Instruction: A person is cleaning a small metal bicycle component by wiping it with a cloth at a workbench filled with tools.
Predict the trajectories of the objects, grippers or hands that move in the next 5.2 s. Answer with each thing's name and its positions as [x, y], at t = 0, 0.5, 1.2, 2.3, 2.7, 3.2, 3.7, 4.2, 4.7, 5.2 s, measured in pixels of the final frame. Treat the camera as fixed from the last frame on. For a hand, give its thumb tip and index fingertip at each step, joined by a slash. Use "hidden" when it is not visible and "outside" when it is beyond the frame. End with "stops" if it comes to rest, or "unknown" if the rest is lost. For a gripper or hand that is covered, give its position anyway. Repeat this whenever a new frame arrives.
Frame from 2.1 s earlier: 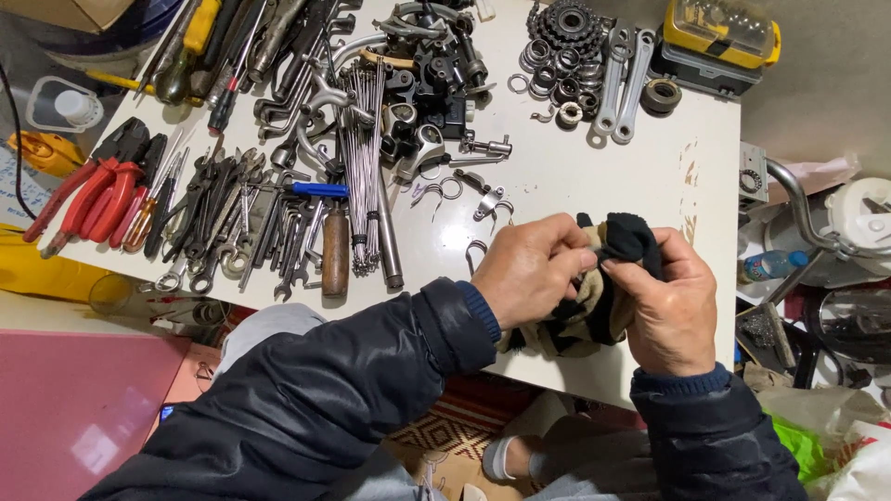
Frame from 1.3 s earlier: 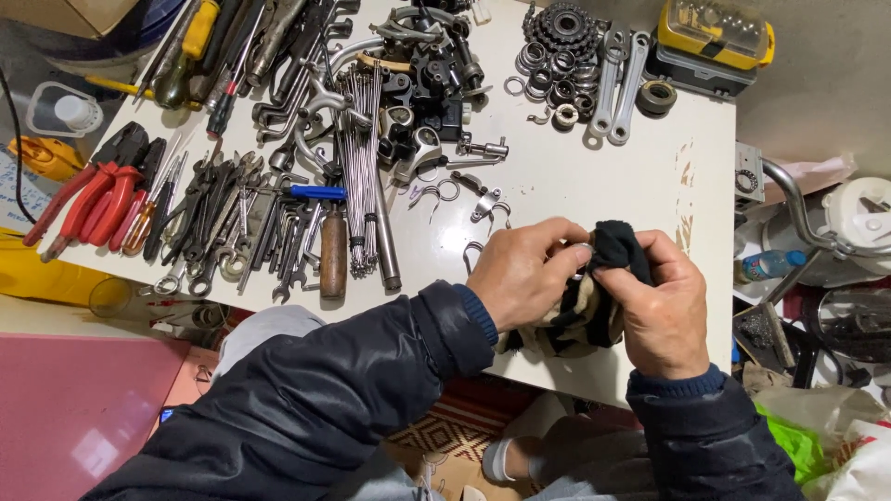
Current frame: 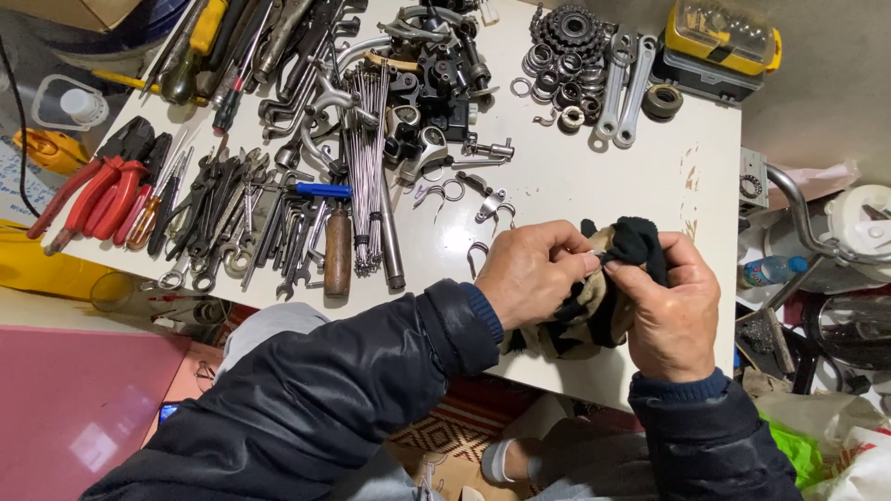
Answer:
small silver ring clamp: [599, 256] [597, 254] [597, 252] [598, 254] [589, 246] [599, 254] [599, 253] [602, 254] [587, 231] [600, 249]
left hand: [586, 261]/[587, 258] [587, 267]/[585, 265] [585, 259]/[592, 253] [582, 255]/[591, 253] [575, 248]/[581, 243] [586, 261]/[592, 255] [586, 262]/[593, 266] [586, 262]/[592, 263] [572, 226]/[570, 224] [586, 246]/[589, 241]
right hand: [604, 263]/[630, 245] [604, 263]/[632, 246] [599, 270]/[623, 248] [601, 262]/[630, 244] [590, 266]/[618, 248] [603, 263]/[628, 242] [605, 257]/[633, 239] [606, 257]/[635, 241] [627, 256]/[650, 238] [614, 249]/[636, 230]

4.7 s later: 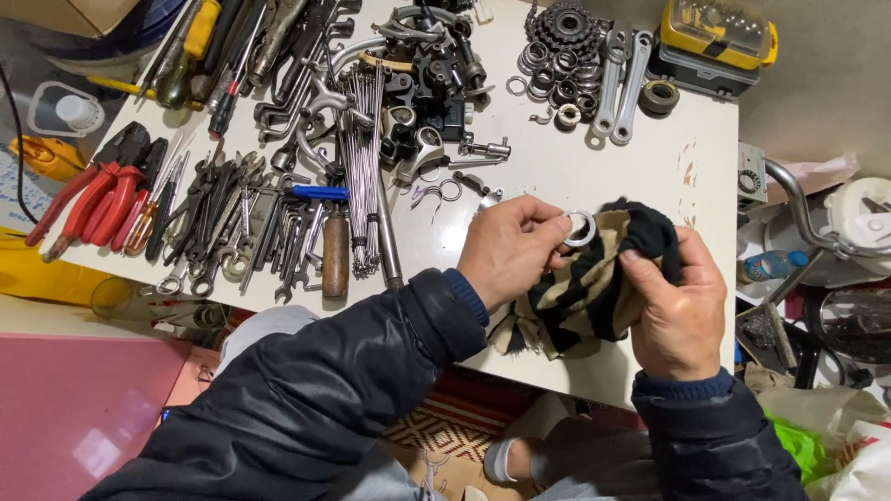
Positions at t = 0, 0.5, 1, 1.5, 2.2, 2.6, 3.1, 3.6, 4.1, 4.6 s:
small silver ring clamp: [578, 230] [591, 247] [589, 251] [588, 246] [585, 246] [582, 256] [580, 245] [586, 259] [584, 258] [581, 245]
left hand: [563, 225]/[561, 222] [577, 244]/[580, 239] [574, 254]/[585, 257] [572, 249]/[576, 247] [571, 251]/[574, 246] [574, 263]/[574, 261] [572, 248]/[569, 246] [570, 256]/[571, 257] [568, 247]/[570, 247] [572, 241]/[561, 240]
right hand: [618, 253]/[640, 235] [605, 247]/[625, 227] [595, 258]/[616, 243] [595, 261]/[616, 243] [590, 265]/[613, 245] [588, 267]/[607, 246] [591, 269]/[614, 253] [602, 254]/[622, 244] [592, 268]/[608, 252] [589, 257]/[612, 234]

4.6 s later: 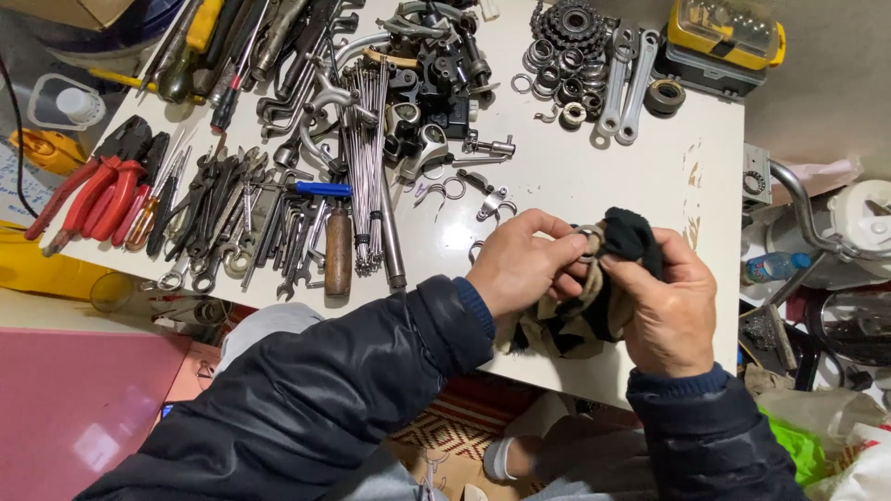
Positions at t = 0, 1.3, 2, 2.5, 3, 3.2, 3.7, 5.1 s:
left hand: [580, 240]/[569, 238] [581, 252]/[580, 234] [575, 240]/[574, 231] [580, 243]/[578, 240] [584, 248]/[583, 250] stops
right hand: [597, 256]/[621, 233] [594, 263]/[617, 248] [590, 265]/[612, 250] [589, 274]/[609, 254] [597, 270]/[615, 252] [633, 252]/[635, 227] [599, 252]/[618, 234] [595, 266]/[603, 253]

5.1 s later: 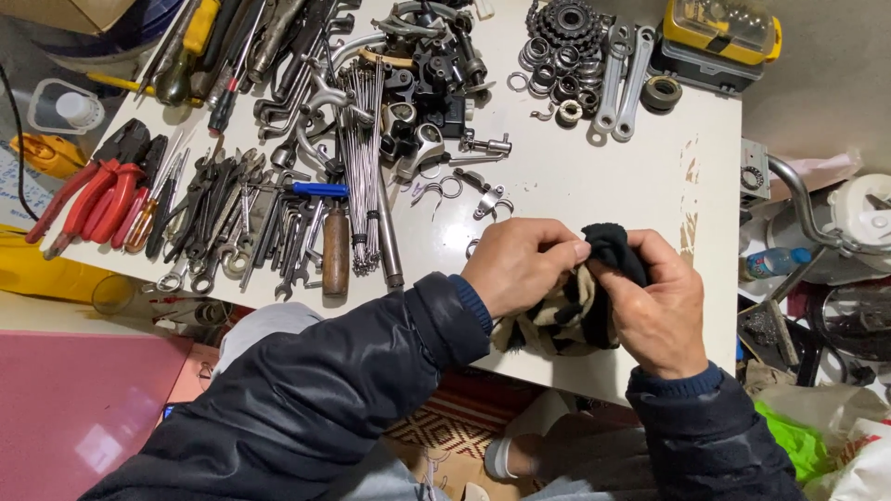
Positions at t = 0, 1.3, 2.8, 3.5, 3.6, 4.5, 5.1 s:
black and beige striped cloth: [583, 294] [575, 297] [581, 310] [578, 311] [578, 312] [582, 310] [571, 304]
small silver ring clamp: hidden [587, 238] [594, 256] stops
left hand: [577, 250]/[578, 253] [598, 249]/[589, 223] [604, 285]/[598, 241] [605, 279]/[596, 248] [603, 283]/[599, 248] [604, 279]/[594, 242] [603, 250]/[599, 243]
right hand: [590, 265]/[598, 251] [588, 262]/[604, 244] [603, 269]/[610, 248] [592, 271]/[606, 255] [587, 274]/[605, 261] [612, 272]/[608, 248] [612, 257]/[609, 249]

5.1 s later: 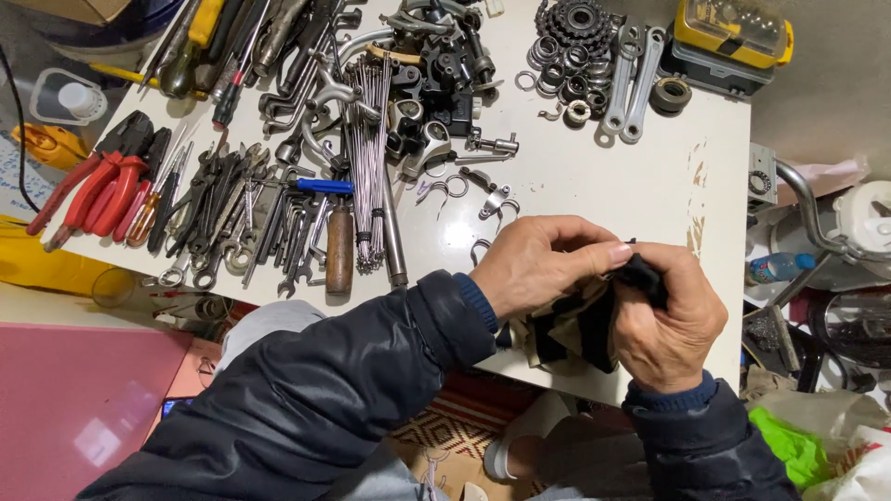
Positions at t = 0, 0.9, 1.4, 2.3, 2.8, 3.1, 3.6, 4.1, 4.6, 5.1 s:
black and beige striped cloth: [582, 309] [596, 313] [592, 313] [594, 309] [582, 312] [589, 312] [590, 305] [596, 308] [600, 304] [593, 299]
small silver ring clamp: [611, 261] [609, 264] [611, 260] [622, 254] [619, 251] [615, 254] [622, 244] [617, 253] [612, 247] [604, 253]
left hand: [618, 256]/[613, 249] [619, 287]/[628, 245] [620, 285]/[628, 244] [622, 278]/[618, 248] [623, 273]/[611, 254] [624, 278]/[613, 253] [601, 244]/[609, 224] [604, 259]/[609, 234] [607, 268]/[619, 227] [593, 255]/[606, 250]
right hand: [625, 263]/[624, 256] [612, 281]/[622, 265] [613, 279]/[623, 257] [629, 274]/[643, 255] [634, 267]/[630, 265] [624, 270]/[628, 256] [641, 264]/[655, 250] [624, 285]/[637, 255] [647, 275]/[655, 244] [631, 272]/[651, 257]

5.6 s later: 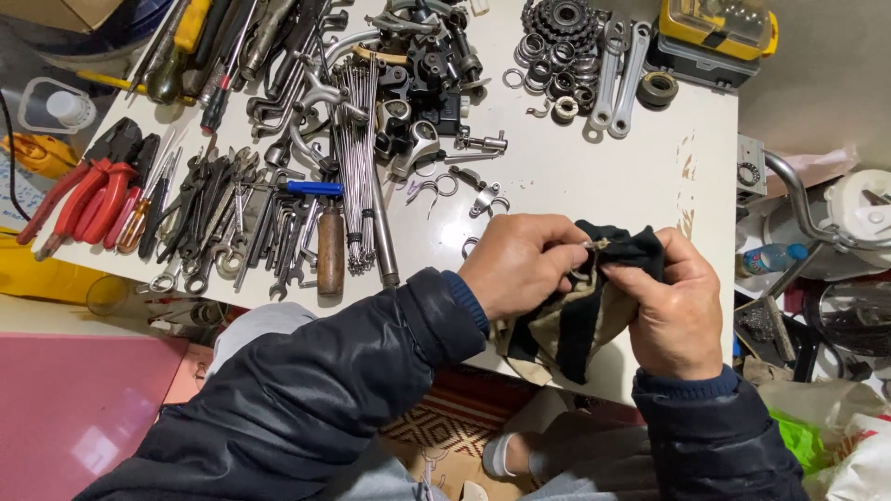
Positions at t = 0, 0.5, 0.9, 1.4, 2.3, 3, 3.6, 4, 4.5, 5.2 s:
black and beige striped cloth: [585, 299] [579, 299] [575, 300] [575, 300] [572, 303] [585, 297] [567, 308] [571, 306] stops
small silver ring clamp: [590, 249] [583, 244] [586, 237] [583, 233] [583, 229] [590, 238] [576, 238] [578, 247] [578, 251] [580, 256]
left hand: [577, 256]/[587, 248] [573, 249]/[579, 246] [571, 241]/[576, 236] [569, 236]/[568, 230] [569, 232]/[567, 227] [580, 257]/[581, 241] [562, 237]/[570, 229] [570, 247]/[580, 240] [572, 254]/[578, 242] [571, 246]/[577, 238]
right hand: [598, 265]/[624, 255] [592, 265]/[614, 253] [581, 268]/[604, 251] [597, 267]/[610, 249] [583, 265]/[592, 253] [605, 251]/[627, 238] [570, 272]/[586, 256] [587, 262]/[603, 246] [594, 260]/[612, 242] [598, 259]/[620, 240]

